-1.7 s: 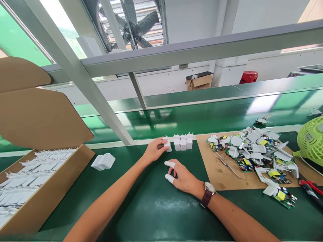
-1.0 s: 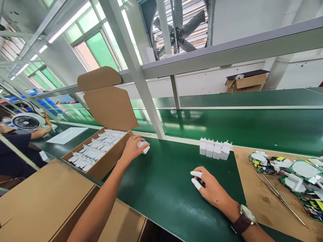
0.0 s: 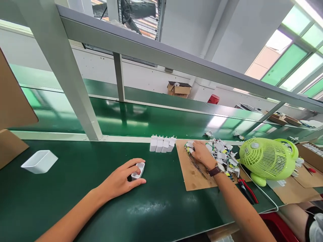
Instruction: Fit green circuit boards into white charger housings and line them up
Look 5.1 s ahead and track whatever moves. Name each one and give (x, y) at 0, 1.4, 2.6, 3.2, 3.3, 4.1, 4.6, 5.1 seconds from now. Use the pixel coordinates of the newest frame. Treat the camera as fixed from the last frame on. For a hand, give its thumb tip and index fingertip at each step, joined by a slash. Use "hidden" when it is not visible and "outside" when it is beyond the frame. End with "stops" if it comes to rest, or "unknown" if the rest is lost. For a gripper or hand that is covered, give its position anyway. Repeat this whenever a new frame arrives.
white charger housing: (138, 170) (138, 170) (138, 173) (142, 170) (142, 169) (141, 169) (141, 170) (144, 173)
green circuit board with white plug cap: (190, 148) (154, 169) (155, 171) (152, 170) (151, 170) (150, 170) (151, 171) (145, 178)
green circuit board with white plug cap: (208, 134) (194, 132) hidden hidden hidden hidden hidden hidden
left hand: (143, 179)/(137, 177) (140, 179)/(139, 176) (142, 184)/(141, 159) (144, 179)/(144, 158) (143, 178)/(144, 157) (145, 179)/(146, 158) stops
right hand: (193, 150)/(190, 148) (191, 133)/(193, 130) (161, 177)/(153, 161) (159, 179)/(156, 164) (159, 180)/(156, 165) (159, 180)/(155, 164) (158, 179)/(155, 162) (155, 179)/(147, 170)

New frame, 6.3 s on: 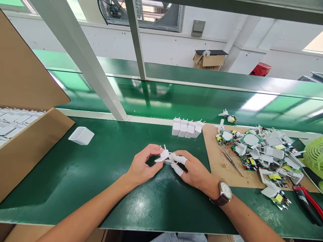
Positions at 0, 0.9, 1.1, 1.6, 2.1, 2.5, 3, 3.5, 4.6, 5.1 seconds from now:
white charger housing: (168, 159) (167, 158) (168, 161) (170, 162) (172, 157) (176, 156) (173, 158) (167, 168) (159, 134) (169, 128)
green circuit board with white plug cap: (165, 157) (165, 156) (170, 147) (172, 148) (173, 154) (174, 153) (172, 152) hidden hidden hidden
green circuit board with white plug cap: (230, 118) (230, 118) (230, 118) (230, 118) (230, 118) (230, 118) (230, 118) (230, 118) (230, 118) (167, 110)
left hand: (163, 159)/(163, 153) (162, 160)/(159, 155) (170, 169)/(164, 145) (172, 171)/(171, 152) (170, 168)/(178, 158) (174, 165)/(180, 158) (178, 175)/(177, 159) (180, 180)/(170, 152) (161, 141)/(161, 132) (158, 119)/(166, 107)
right hand: (176, 166)/(169, 156) (174, 167)/(166, 156) (175, 161)/(169, 153) (177, 155)/(172, 153) (173, 166)/(178, 141) (172, 167)/(176, 142) (173, 168)/(175, 149) (177, 160)/(175, 161) (170, 164)/(170, 150) (172, 166)/(166, 151)

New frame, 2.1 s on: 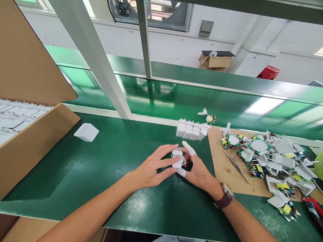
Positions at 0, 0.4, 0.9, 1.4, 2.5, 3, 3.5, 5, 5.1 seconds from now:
white charger housing: (178, 159) (181, 158) (178, 160) (173, 171) (164, 134) (175, 128) stops
white charger housing: (86, 132) (86, 132) (86, 132) (86, 132) (86, 132) (86, 132) (86, 132) (165, 151) (166, 153)
green circuit board with white plug cap: (209, 118) (209, 118) (209, 118) (209, 118) (209, 118) (174, 110) (155, 101) (190, 159) (189, 158)
left hand: (174, 170)/(183, 160) (178, 167)/(185, 160) (183, 177)/(181, 160) (185, 183)/(175, 153) (165, 141)/(165, 132) (162, 118)/(171, 107) (153, 103)/(150, 97) (170, 165)/(166, 138) (170, 164)/(169, 144)
right hand: (176, 168)/(183, 142) (176, 169)/(180, 143) (177, 169)/(179, 150) (182, 162)/(179, 163) (174, 166)/(174, 151) (175, 167)/(170, 152) (179, 164)/(177, 149) (196, 164)/(191, 149) (197, 164)/(194, 148)

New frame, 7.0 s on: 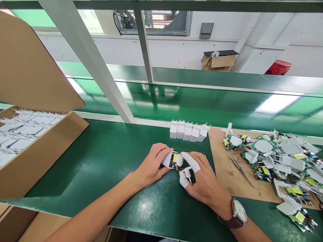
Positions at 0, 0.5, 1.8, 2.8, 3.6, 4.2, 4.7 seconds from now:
white charger housing: (168, 160) (168, 160) (173, 160) (173, 159) (172, 159) (175, 165) (177, 161)
green circuit board with white plug cap: (176, 161) (176, 160) (169, 159) (169, 157) (169, 156) (173, 156) (176, 156)
left hand: (171, 165)/(174, 150) (173, 165)/(175, 150) (170, 165)/(162, 137) (166, 155)/(167, 142) (165, 155)/(166, 143) (178, 174)/(175, 155) (175, 170)/(178, 156)
right hand: (187, 170)/(181, 154) (186, 170)/(181, 154) (180, 166)/(171, 162) (178, 167)/(175, 156) (175, 168)/(168, 157) (179, 159)/(171, 162) (176, 168)/(181, 147)

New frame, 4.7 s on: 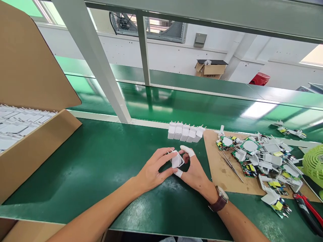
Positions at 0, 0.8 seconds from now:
left hand: (174, 168)/(178, 154) (177, 168)/(181, 164)

